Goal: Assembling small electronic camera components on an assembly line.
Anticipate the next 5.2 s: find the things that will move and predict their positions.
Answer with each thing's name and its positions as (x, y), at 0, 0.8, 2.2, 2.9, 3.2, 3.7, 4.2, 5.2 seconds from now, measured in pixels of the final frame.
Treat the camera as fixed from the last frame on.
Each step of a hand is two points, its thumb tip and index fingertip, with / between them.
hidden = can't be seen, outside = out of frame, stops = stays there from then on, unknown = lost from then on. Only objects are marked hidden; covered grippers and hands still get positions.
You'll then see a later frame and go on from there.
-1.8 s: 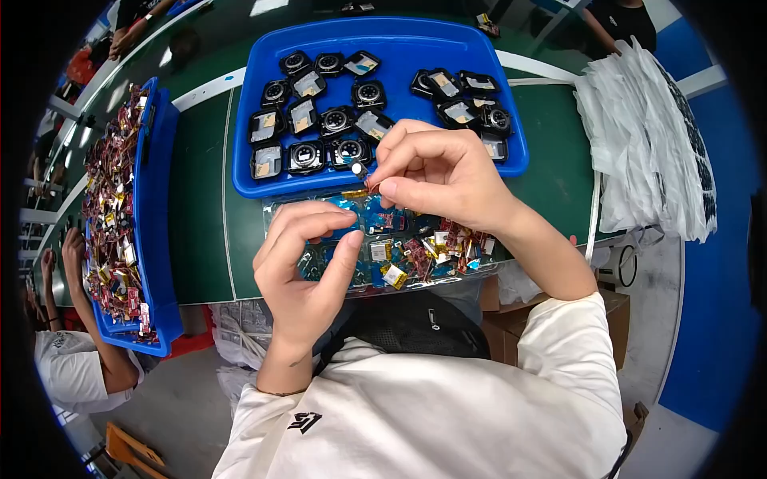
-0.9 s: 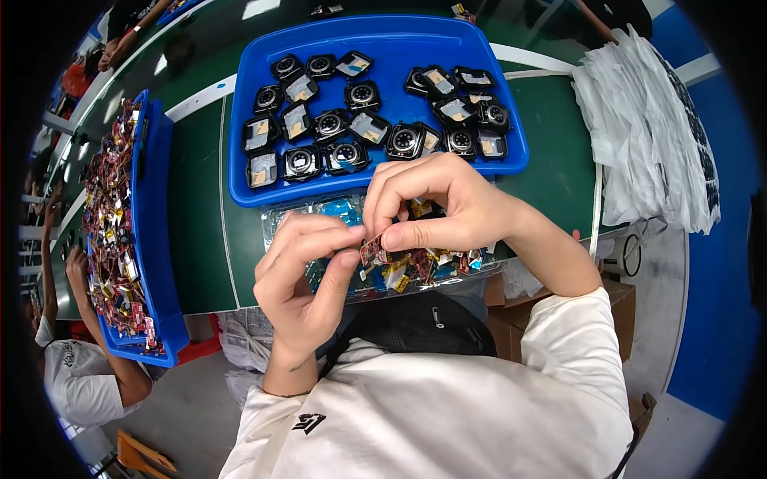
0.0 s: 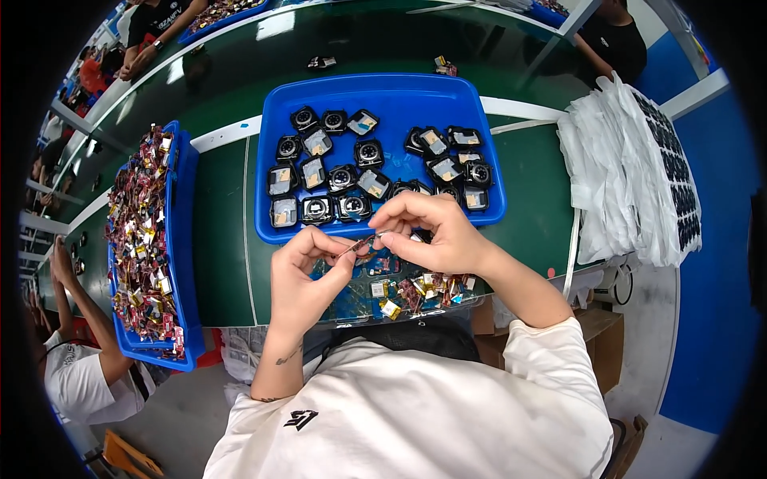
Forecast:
red circuit board with battery and wires: (358, 245) (338, 251) (367, 282) (346, 92) (327, 85) (327, 88) (315, 83) (347, 81)
black square plastic housing: (433, 141) (433, 141) (433, 141) (424, 122) (420, 113) (411, 96) (371, 68) (395, 51)
left hand: (354, 256)/(349, 243) (361, 251)/(359, 247) (365, 277)/(361, 276) (391, 77)/(387, 84) (371, 72)/(367, 80) (365, 78)/(362, 84) (352, 69)/(354, 70) (371, 75)/(371, 73)
right hand: (385, 243)/(376, 233) (386, 239)/(384, 236) (387, 283)/(387, 284) (426, 152)/(413, 127) (430, 153)/(429, 133) (402, 90)/(411, 79) (369, 77)/(371, 52) (403, 57)/(410, 40)

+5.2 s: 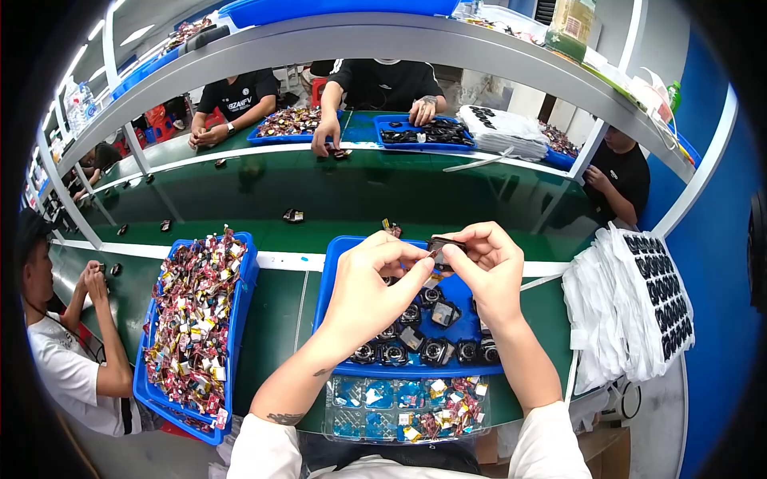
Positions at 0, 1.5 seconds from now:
left hand: (426, 263)/(424, 259) (379, 223)/(379, 225)
right hand: (448, 250)/(454, 234) (490, 232)/(489, 233)

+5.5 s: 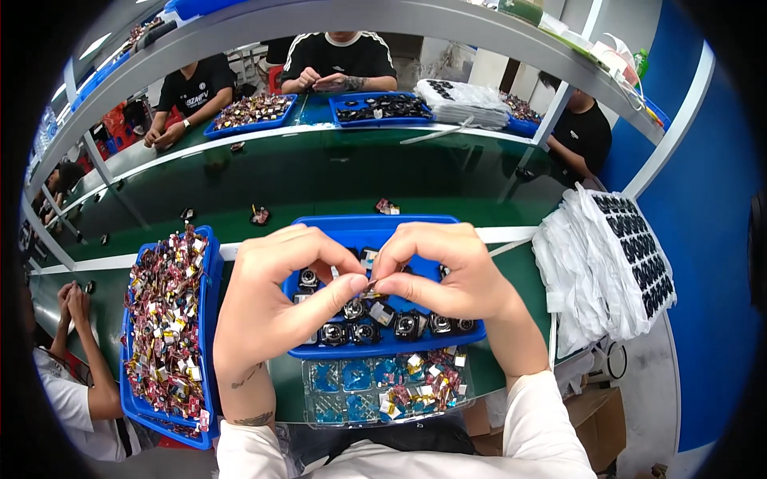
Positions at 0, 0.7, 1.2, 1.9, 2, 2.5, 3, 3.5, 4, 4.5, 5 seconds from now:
red circuit board with battery and wires: (366, 285) (373, 247) (362, 248) (358, 260) (352, 252) (339, 255) (358, 234) (366, 239) (363, 239) (398, 217) (401, 227)
black square plastic housing: (392, 269) (392, 269) (392, 269) (392, 269) (392, 269) (388, 271) (389, 224) (383, 227) (387, 228) (411, 211) (408, 223)
left hand: (357, 281)/(353, 272) (364, 263)/(352, 255) (375, 254)/(368, 244) (381, 263)/(376, 261) (376, 255)/(370, 252) (365, 256)/(360, 251) (375, 234)/(374, 227) (372, 233)/(371, 228) (373, 232)/(370, 227) (378, 229)/(371, 216) (387, 234)/(376, 223)
right hand: (382, 285)/(385, 273) (401, 248)/(391, 235) (398, 242)/(397, 237) (405, 235)/(405, 240) (400, 248)/(404, 246) (412, 298)/(405, 275) (389, 231)/(392, 216) (381, 238)/(380, 215) (385, 234)/(383, 220) (411, 208)/(413, 196) (399, 225)/(400, 209)

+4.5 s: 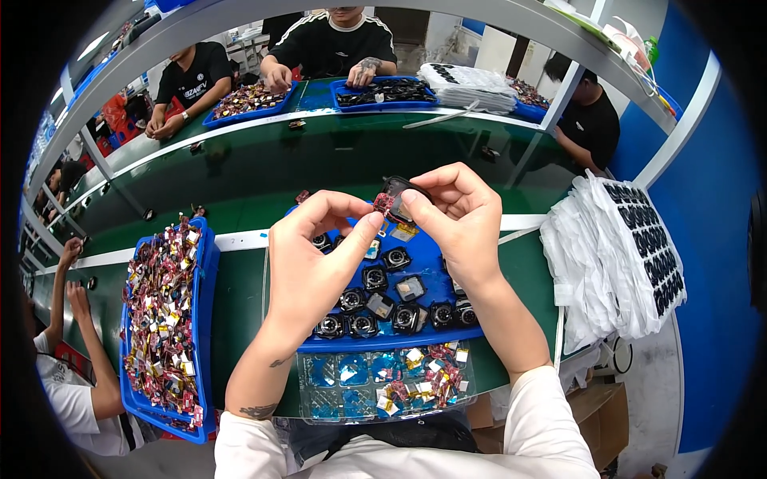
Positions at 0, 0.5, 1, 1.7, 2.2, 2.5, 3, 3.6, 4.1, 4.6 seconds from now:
red circuit board with battery and wires: (383, 204) (387, 215) (396, 181) (379, 212) stops
black square plastic housing: (404, 196) (399, 210) (402, 177) (380, 215) stops
red circuit board with battery and wires: hidden hidden hidden hidden (392, 377) (387, 365) (385, 296) (390, 259) (440, 239) (396, 256)
red circuit board with battery and wires: hidden hidden hidden hidden hidden hidden (373, 306) (372, 260) (373, 239) (380, 309)
left hand: (372, 217)/(366, 202) (382, 222)/(371, 210) (311, 177)/(303, 184) (347, 219)/(337, 228) (370, 259)/(384, 216) (379, 292)/(392, 267) (372, 297)/(373, 278) (378, 268)/(378, 223) (374, 242)/(363, 193) (367, 266)/(369, 244)
right hand: (409, 193)/(411, 180) (396, 212)/(397, 194) (410, 171)/(412, 167) (411, 248)/(409, 234) (402, 383)/(398, 371) (396, 357)/(384, 353) (396, 294)/(392, 289) (395, 248)/(390, 240) (444, 229)/(444, 199) (393, 262)/(388, 213)

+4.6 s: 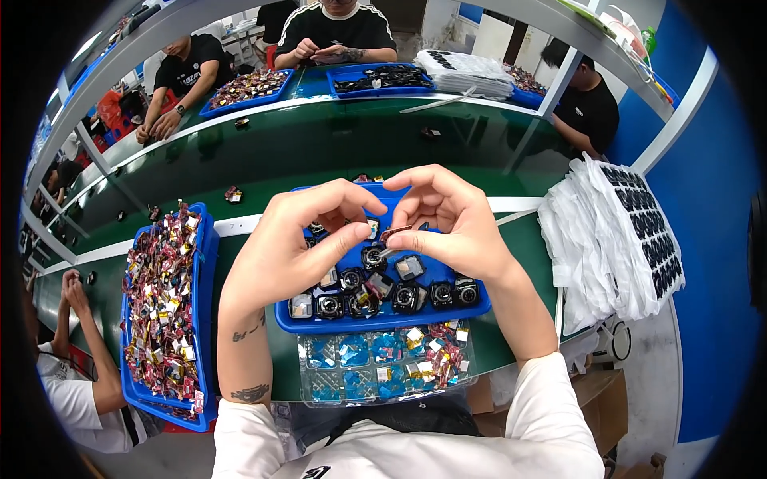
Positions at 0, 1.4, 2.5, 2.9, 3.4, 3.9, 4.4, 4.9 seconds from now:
red circuit board with battery and wires: (397, 232) (362, 222) (353, 219) (346, 213) (345, 217) (348, 212) (345, 219) (348, 223)
black square plastic housing: (409, 268) (409, 268) (409, 268) (409, 268) (408, 268) (417, 172) (419, 191) (406, 201)
left hand: (368, 242)/(370, 220) (386, 226)/(379, 217) (384, 220)/(380, 214) (381, 216)/(375, 215) (377, 218)/(371, 215) (379, 215)/(373, 217) (366, 206)/(361, 209) (367, 208)/(362, 212)
right hand: (394, 238)/(388, 190) (405, 205)/(405, 190) (408, 205)/(399, 212) (425, 215)/(436, 213) (413, 266)/(411, 250) (411, 187)/(420, 172) (417, 186)/(420, 170) (404, 196)/(417, 189)

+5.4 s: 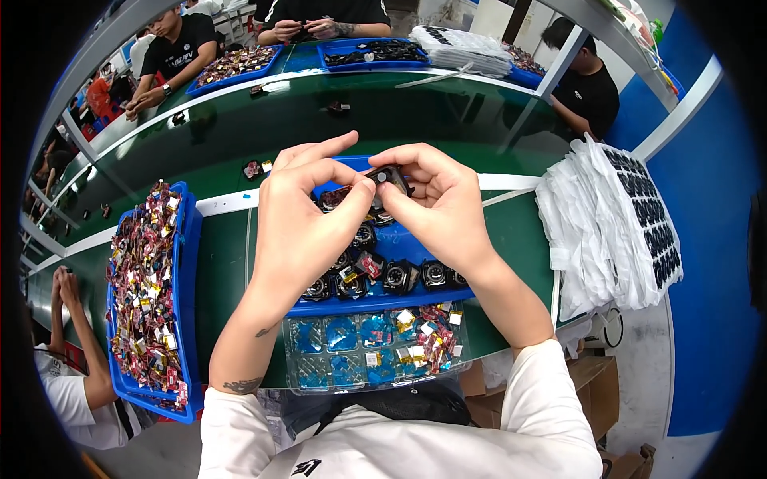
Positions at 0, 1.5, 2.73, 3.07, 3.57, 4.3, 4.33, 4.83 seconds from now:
red circuit board with battery and wires: (337, 196) (363, 189) (393, 175) (387, 169) (386, 163) hidden hidden hidden
black square plastic housing: (388, 182) (369, 172) (388, 179) (387, 181) (361, 170) hidden hidden hidden
left hand: (360, 188)/(359, 187) (347, 156)/(349, 155) (383, 190)/(375, 197) (378, 179)/(373, 189) (387, 172)/(369, 192) (305, 116)/(298, 173) (301, 118)/(298, 171) (346, 155)/(347, 165)
right hand: (380, 184)/(375, 162) (402, 166)/(398, 148) (402, 171)/(418, 162) (394, 176)/(415, 166) (399, 169)/(418, 161) (387, 147)/(390, 144) (387, 147)/(390, 144) (379, 265)/(384, 255)

